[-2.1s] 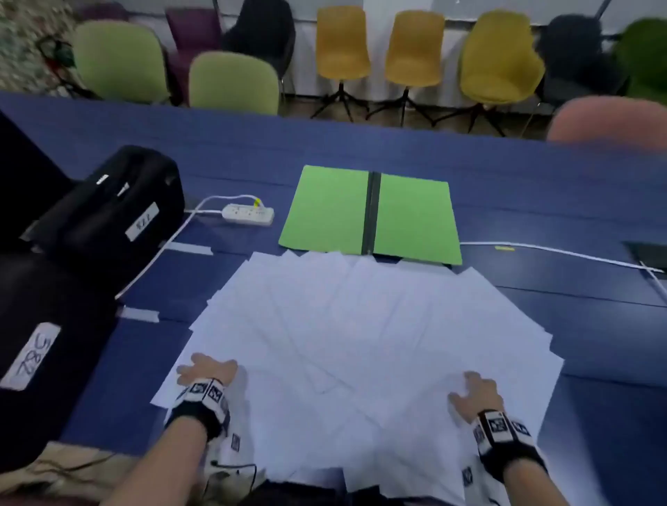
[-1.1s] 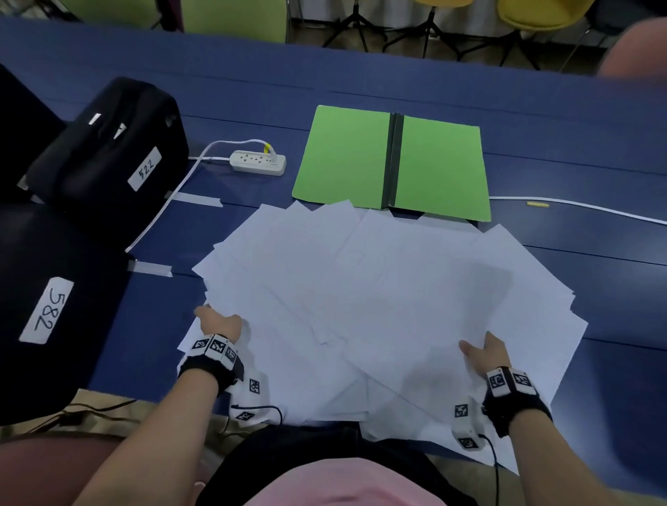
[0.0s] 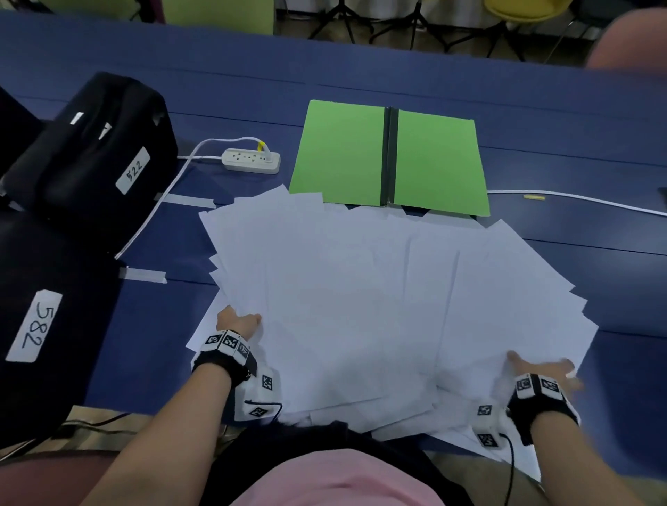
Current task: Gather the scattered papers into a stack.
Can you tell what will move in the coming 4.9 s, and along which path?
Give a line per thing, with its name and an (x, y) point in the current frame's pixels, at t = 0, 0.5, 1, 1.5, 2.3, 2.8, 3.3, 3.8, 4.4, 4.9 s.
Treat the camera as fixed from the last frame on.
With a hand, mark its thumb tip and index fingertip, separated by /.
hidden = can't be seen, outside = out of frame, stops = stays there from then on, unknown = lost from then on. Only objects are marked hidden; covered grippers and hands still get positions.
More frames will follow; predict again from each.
stack of white paper sheets: (370, 313) (376, 313) (378, 315) (383, 313) (357, 311) (347, 313) (358, 314) (361, 312) (363, 314) (377, 304)
left hand: (257, 317)/(236, 312) (260, 329)/(245, 322) (263, 332)/(262, 329) (263, 332)/(260, 331) (272, 318)/(249, 325) (278, 303)/(249, 320) (271, 328)/(259, 323) (253, 325)/(239, 322) (256, 328)/(246, 322) (256, 331)/(252, 325)
right hand: (507, 358)/(558, 369) (498, 361)/(521, 363) (513, 361)/(512, 365) (534, 354)/(528, 343) (429, 316)/(439, 312) (385, 326)/(400, 315) (435, 318)/(462, 313) (450, 330)/(450, 328) (458, 323)/(481, 328) (531, 289)/(527, 291)

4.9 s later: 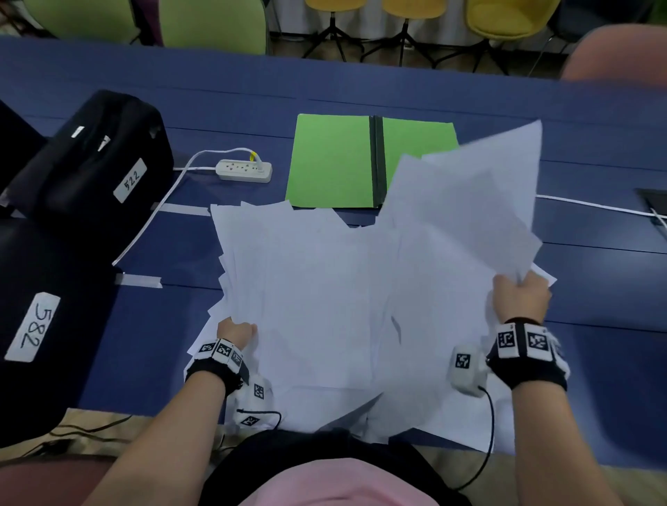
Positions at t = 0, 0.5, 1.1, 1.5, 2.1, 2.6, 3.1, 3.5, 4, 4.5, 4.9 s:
stack of white paper sheets: (365, 303) (356, 282) (338, 318) (351, 317) (359, 314) (356, 312) (363, 294) (328, 316) (324, 321) (334, 299) (352, 315)
left hand: (248, 331)/(244, 326) (258, 316)/(245, 325) (272, 319)/(254, 316) (257, 328)/(238, 325) (260, 329)/(251, 324) (259, 330)/(250, 326) (260, 329)/(248, 330) (266, 301)/(247, 323) (273, 308)/(260, 307) (268, 301)/(254, 310) (313, 302)/(303, 311)
right hand: (507, 281)/(503, 283) (420, 246)/(432, 246) (366, 317)/(383, 302) (465, 334)/(505, 346) (453, 336)/(469, 331) (455, 314)/(471, 316) (525, 215)/(518, 215) (384, 310)/(390, 300) (380, 320)/(392, 308) (402, 319)/(414, 312) (383, 320)/(405, 325)

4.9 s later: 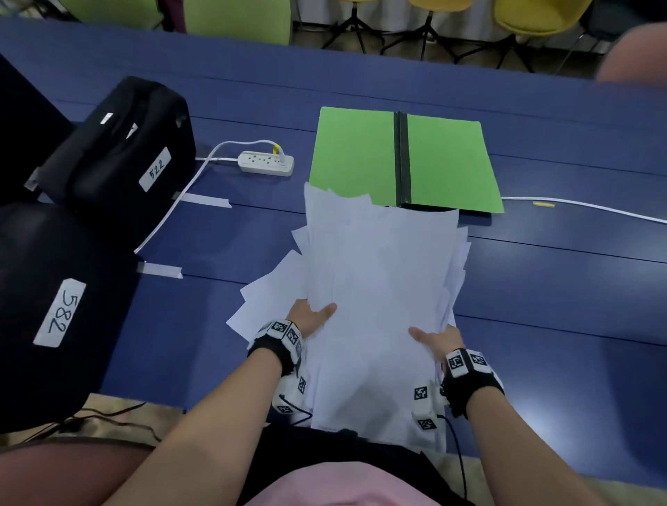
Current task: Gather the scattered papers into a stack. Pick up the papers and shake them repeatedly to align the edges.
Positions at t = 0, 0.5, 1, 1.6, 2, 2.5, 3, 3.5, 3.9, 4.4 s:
stack of white paper sheets: (373, 315) (384, 316) (397, 314) (393, 310) (395, 308) (394, 307) (419, 306) (424, 314) (390, 322) (394, 299)
left hand: (334, 301)/(323, 309) (282, 329)/(249, 325) (298, 297)/(294, 301) (309, 277)/(305, 287) (314, 297)/(312, 306) (320, 294)/(310, 309) (304, 283)/(305, 304) (314, 335)/(316, 333) (345, 311)/(333, 309) (335, 324)/(330, 325)
right hand: (405, 322)/(426, 328) (440, 334)/(452, 339) (445, 335)/(463, 323) (433, 326)/(446, 323) (435, 331)/(448, 329) (441, 335)/(447, 333) (462, 336)/(479, 344) (459, 350)/(465, 359) (441, 345)/(442, 350) (425, 353)/(432, 353)

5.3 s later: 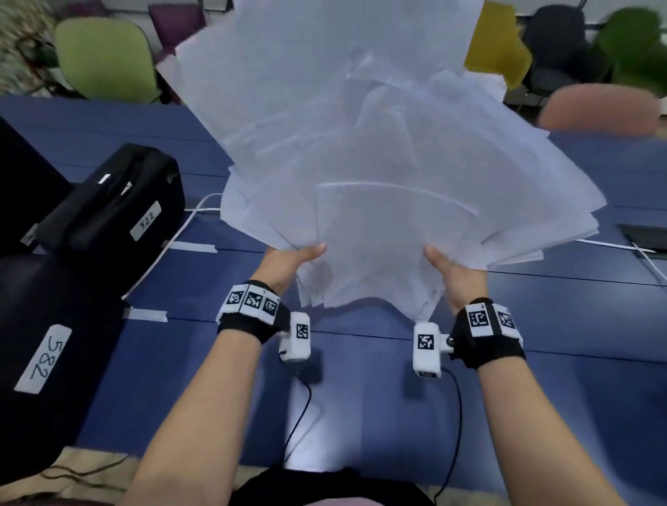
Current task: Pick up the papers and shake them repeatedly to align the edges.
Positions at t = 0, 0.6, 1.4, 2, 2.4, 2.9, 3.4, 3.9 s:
stack of white paper sheets: (373, 167) (362, 161) (359, 193) (363, 219) (370, 226) (371, 235) (360, 248) (361, 221)
left hand: (325, 248)/(315, 239) (317, 228)/(287, 238) (314, 245)/(292, 238) (321, 270)/(308, 247) (328, 276)/(324, 250) (341, 277)/(337, 242) (325, 300)/(321, 269) (325, 257)/(311, 244)
right hand: (425, 248)/(441, 237) (428, 239)/(440, 232) (433, 263)/(446, 270) (425, 272)/(430, 267) (434, 263)/(445, 246) (421, 259)/(431, 246) (414, 270)/(423, 256) (418, 248)/(433, 237)

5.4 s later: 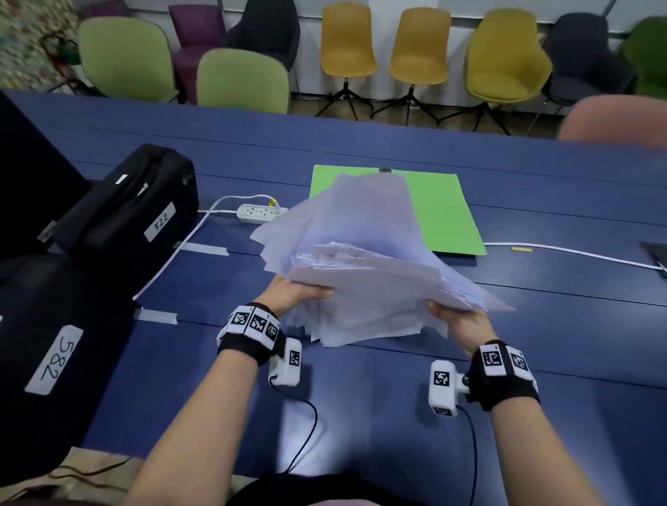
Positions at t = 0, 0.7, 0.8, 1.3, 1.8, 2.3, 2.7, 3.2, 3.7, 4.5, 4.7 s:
stack of white paper sheets: (367, 269) (370, 270) (373, 273) (375, 272) (379, 276) (371, 255) (365, 275) (347, 330) (340, 375) (348, 350) (350, 345)
left hand: (331, 297)/(329, 271) (339, 294)/(336, 268) (334, 300)/(337, 273) (335, 300)/(335, 271) (333, 302)/(333, 277) (329, 272)/(321, 259) (327, 262)/(326, 251) (302, 277)/(298, 271) (293, 353)/(276, 345) (308, 352)/(304, 337) (315, 350)/(312, 336)
right hand: (429, 309)/(435, 292) (433, 297)/(438, 283) (437, 296)/(441, 293) (428, 285)/(428, 283) (437, 301)/(430, 294) (457, 268)/(457, 255) (474, 278)/(469, 282) (448, 290)/(445, 287) (425, 410)/(426, 404) (391, 349)/(397, 354) (389, 353)/(401, 342)

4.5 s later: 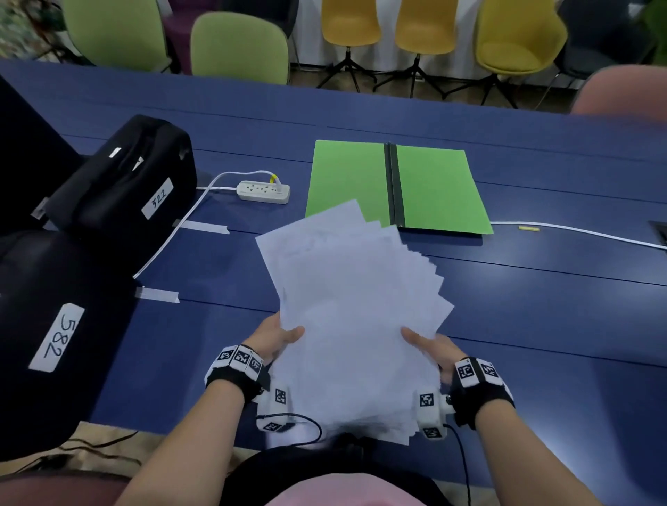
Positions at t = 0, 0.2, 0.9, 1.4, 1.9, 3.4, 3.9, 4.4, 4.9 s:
stack of white paper sheets: (352, 329) (355, 324) (375, 258) (396, 203) (392, 241) (360, 238) (370, 199) (382, 240) (374, 271)
left hand: (312, 331)/(308, 316) (319, 329)/(315, 315) (330, 266)/(329, 248) (363, 211)/(357, 195) (340, 172)/(322, 203) (303, 200)/(304, 177) (290, 230)/(282, 214) (310, 246)/(306, 239) (310, 238)/(294, 238)
right hand: (396, 328)/(401, 333) (394, 332)/(405, 321) (424, 286)/(434, 283) (431, 227)/(436, 226) (426, 258)/(432, 238) (448, 274)/(459, 277) (438, 252)/(441, 244) (432, 264)/(435, 258) (454, 254)/(453, 261)

